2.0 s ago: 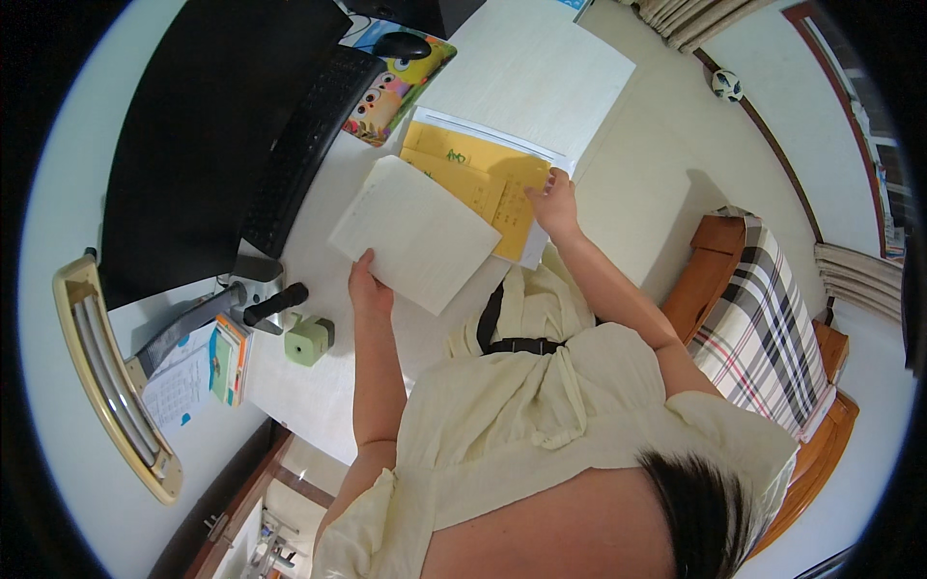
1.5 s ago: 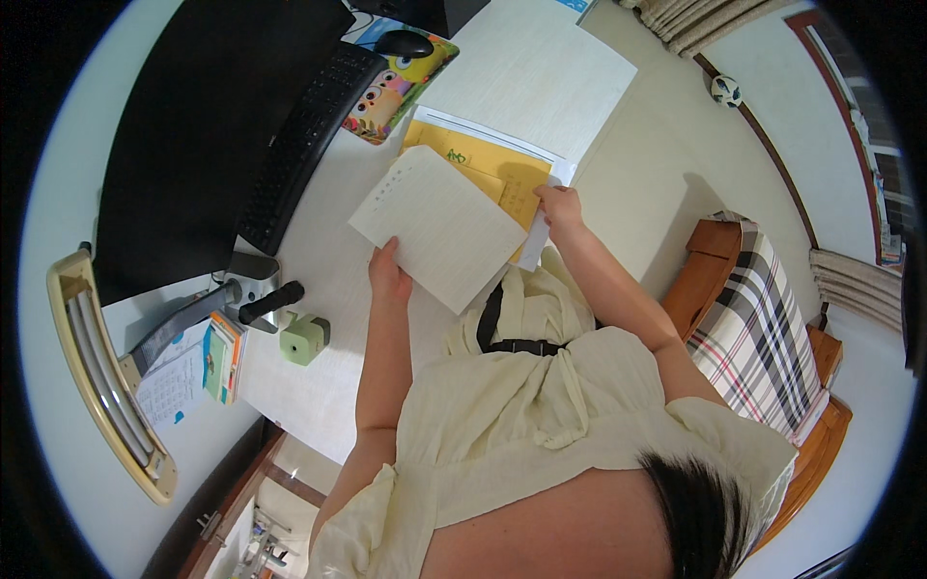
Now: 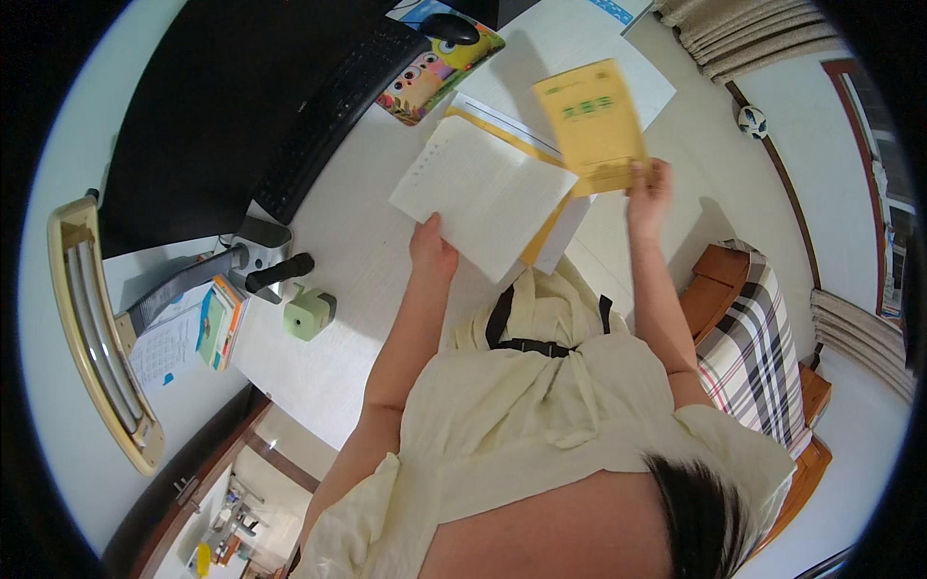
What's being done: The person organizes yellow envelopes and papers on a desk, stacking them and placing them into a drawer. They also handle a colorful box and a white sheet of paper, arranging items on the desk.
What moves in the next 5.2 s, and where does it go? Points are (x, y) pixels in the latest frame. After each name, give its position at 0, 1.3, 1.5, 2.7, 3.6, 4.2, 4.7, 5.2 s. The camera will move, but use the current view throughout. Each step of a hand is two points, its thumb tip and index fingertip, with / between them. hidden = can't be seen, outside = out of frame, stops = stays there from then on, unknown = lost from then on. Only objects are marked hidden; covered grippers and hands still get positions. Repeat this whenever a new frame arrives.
white lined notepad: (482, 197) (505, 167) (516, 173) (516, 173) (503, 162) (475, 163) (472, 165) (457, 160)
small yellow notebook with green characters: (592, 127) (486, 189) (478, 197) (471, 192) (472, 200) (453, 213) (457, 214) (438, 208)
stack of white papers: (521, 133) (521, 133) (521, 133) (521, 133) (540, 121) (503, 115) (497, 114) (483, 120)
red Mickey wet wipes pack: hidden hidden hidden hidden outside outside outside (534, 167)
left hand: (436, 213)/(434, 203) (445, 214)/(451, 211) (425, 210)/(421, 206) (425, 188)/(412, 176) (432, 222)/(413, 208) (424, 238)/(407, 225) (426, 237)/(410, 224) (424, 230)/(406, 218)
right hand: (634, 166)/(637, 164) (535, 189)/(537, 187) (521, 191)/(523, 188) (558, 220)/(575, 215) (566, 186)/(569, 170) outside outside (559, 176)/(543, 179)

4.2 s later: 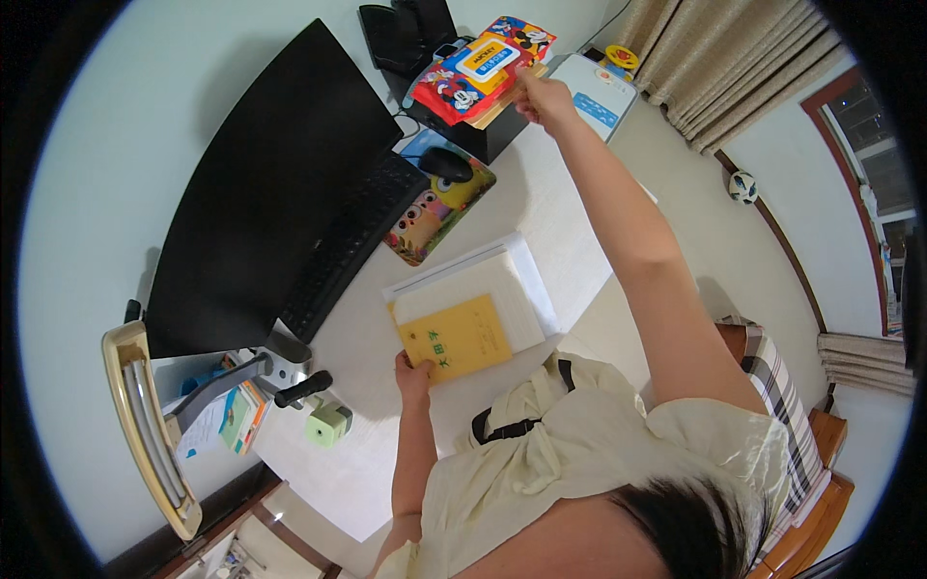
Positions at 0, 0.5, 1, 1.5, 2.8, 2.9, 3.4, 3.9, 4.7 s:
red Mickey wet wipes pack: (482, 68) (530, 79) (519, 309) (521, 332) (524, 324) (523, 325) stops
left hand: (430, 362)/(414, 349) (431, 362)/(417, 349) (429, 356)/(414, 342) (429, 351)/(415, 340) (517, 347)/(501, 319) (510, 339)/(497, 314) (519, 330)/(523, 322) (531, 328)/(526, 330) (499, 348)/(501, 348)
right hand: (517, 75)/(520, 96) (550, 75)/(542, 89) (541, 317)/(528, 319) (540, 355)/(543, 356) (552, 303)/(545, 297) (554, 314)/(548, 307) (536, 331)/(540, 319) (537, 330)/(538, 321) (528, 334)/(528, 329)

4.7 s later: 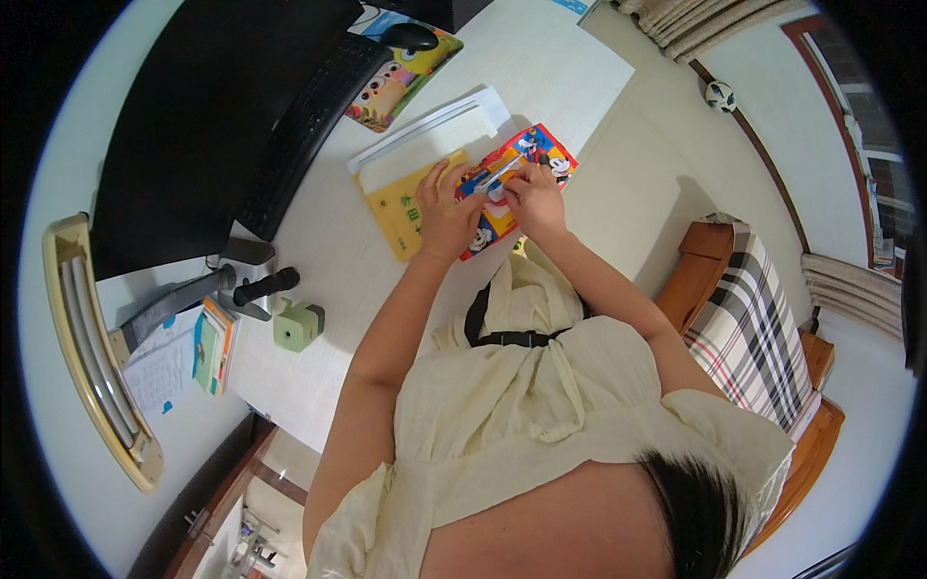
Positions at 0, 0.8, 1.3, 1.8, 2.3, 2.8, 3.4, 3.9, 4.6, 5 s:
red Mickey wet wipes pack: (507, 188) (507, 188) (508, 188) (505, 187) (501, 180) (509, 172) stops
white wet wipe: hidden hidden hidden hidden (507, 165) (515, 153) (671, 147) (539, 232) (538, 224) (538, 222)
left hand: (480, 204)/(483, 203) (485, 203)/(486, 200) (487, 202)/(488, 197) (488, 197)/(489, 191) (491, 190)/(491, 182) (491, 180)/(492, 175) (495, 184)/(500, 173) (495, 183)/(501, 175) (506, 181)/(515, 163) (510, 189)/(519, 173)
right hand: (511, 193)/(510, 187) (513, 187)/(505, 178) (511, 195)/(505, 188) (518, 177)/(516, 172) (524, 162)/(524, 159) (547, 142)/(548, 139) (744, 127)/(738, 119) (517, 193)/(515, 171) (523, 171)/(528, 163) (530, 163)/(544, 165)

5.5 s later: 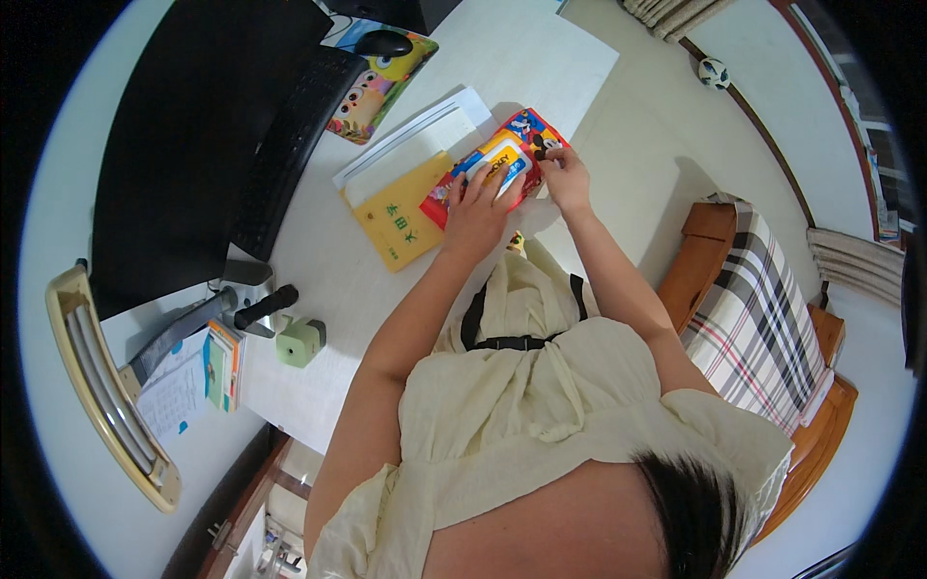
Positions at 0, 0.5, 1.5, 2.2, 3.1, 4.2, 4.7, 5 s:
white lined notepad: (411, 162) (411, 162) (411, 162) (411, 162) (423, 166) (467, 205) (485, 215) (494, 221)
small yellow notebook with green characters: (406, 211) (406, 211) (406, 211) (406, 211) (418, 210) (459, 248) (467, 261) (471, 267)
stack of white papers: (432, 117) (432, 117) (432, 117) (432, 117) (435, 125) (482, 157) (503, 171) (521, 169)
red Mickey wet wipes pack: (495, 171) (496, 172) outside outside outside stops
white wet wipe: (539, 214) (555, 200) (555, 106) (560, 123) (546, 209) (566, 252) (574, 283) (588, 303)
left hand: (504, 208)/(518, 180) (469, 209)/(437, 185) (351, 17)/(364, 15) outside (405, 231)/(369, 230) (435, 258)/(414, 242) (438, 264)/(411, 246) (441, 264)/(418, 233)
right hand: (542, 159)/(548, 155) (552, 147)/(561, 147) (565, 42)/(558, 43) (558, 81)/(554, 85) (500, 167)/(517, 149) (546, 212)/(552, 205) (555, 246)/(548, 233) (574, 261)/(565, 244)

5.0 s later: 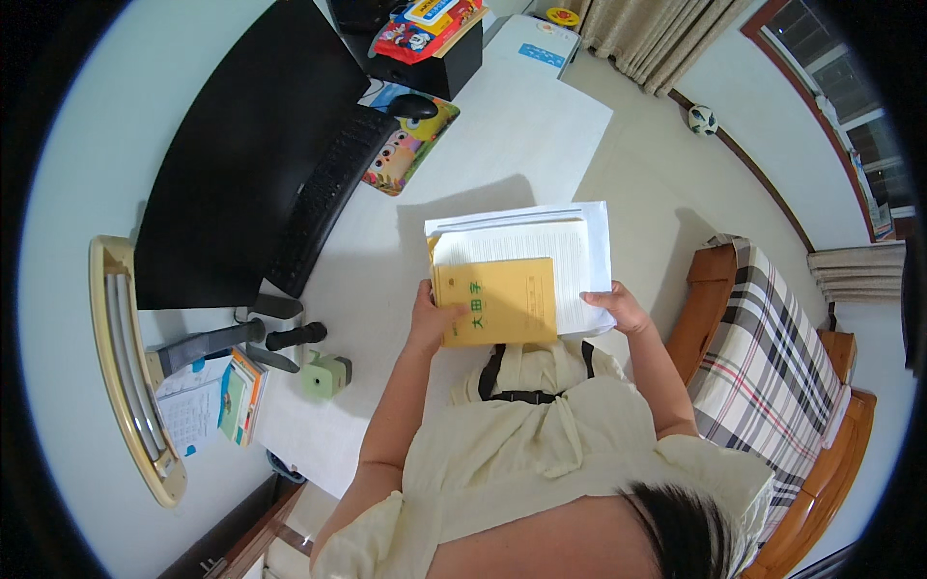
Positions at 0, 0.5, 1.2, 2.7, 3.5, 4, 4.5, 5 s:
white lined notepad: (514, 261) (529, 244) (566, 270) (425, 465) (374, 489) (364, 484) (312, 465) (308, 432)
small yellow notebook with green characters: (495, 301) (506, 289) (558, 318) (432, 503) (390, 520) (384, 513) (328, 495) (319, 468)
stack of white papers: (536, 217) (554, 203) (594, 248) (432, 423) (373, 457) (358, 455) (308, 434) (314, 398)
white wet wipe: (601, 336) (598, 329) (623, 357) (514, 485) (453, 518) (442, 508) (386, 503) (378, 494)
left hand: (465, 305)/(444, 278) (470, 285)/(477, 270) (515, 311)/(520, 294) (411, 497)/(409, 475) (381, 516)/(378, 496) (379, 517)/(376, 501) (329, 494)/(333, 479) (280, 450)/(290, 447)
right hand: (586, 296)/(577, 284) (601, 287)/(589, 272) (656, 318)/(624, 292) (518, 458)/(510, 438) (443, 498)/(441, 487) (424, 490)/(420, 478) (363, 479)/(364, 468) (357, 454)/(362, 441)

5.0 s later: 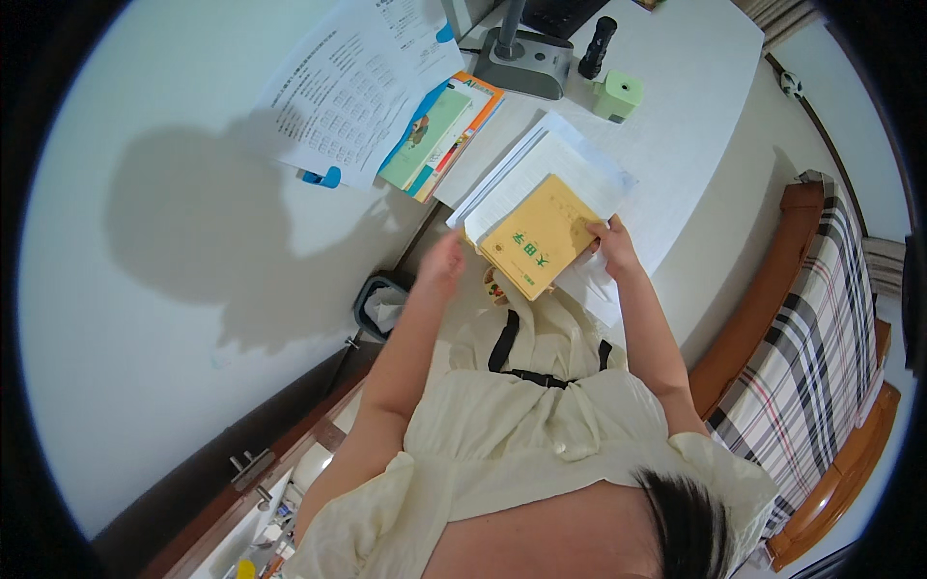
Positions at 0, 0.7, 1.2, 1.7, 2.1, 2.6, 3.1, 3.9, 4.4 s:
white lined notepad: (539, 181) (541, 181) (530, 179) (517, 165) (511, 151) (506, 144) hidden hidden hidden
small yellow notebook with green characters: (540, 236) (533, 232) (523, 227) (503, 214) (489, 202) (474, 191) (459, 187) stops
stack of white papers: (558, 139) (564, 141) (561, 142) (547, 142) (536, 138) (523, 129) (507, 127) (505, 119) hidden
white wet wipe: (598, 289) (581, 280) (567, 274) (549, 253) (535, 240) (514, 224) (490, 208) (507, 175) (506, 151)
left hand: (455, 230)/(460, 236) (404, 171)/(410, 174) (402, 175)/(415, 169) (404, 178)/(418, 170) (403, 178)/(418, 170) (401, 179)/(415, 171) (405, 181)/(419, 172) (400, 175)/(411, 173) (401, 186)/(404, 185)
right hand: (589, 225)/(591, 214) (583, 225)/(587, 213) (572, 223)/(579, 212) (550, 205)/(555, 194) (533, 190)/(541, 178) (513, 173)/(521, 164) (486, 156)/(492, 149) (507, 128)/(515, 124) (484, 98)/(500, 85)

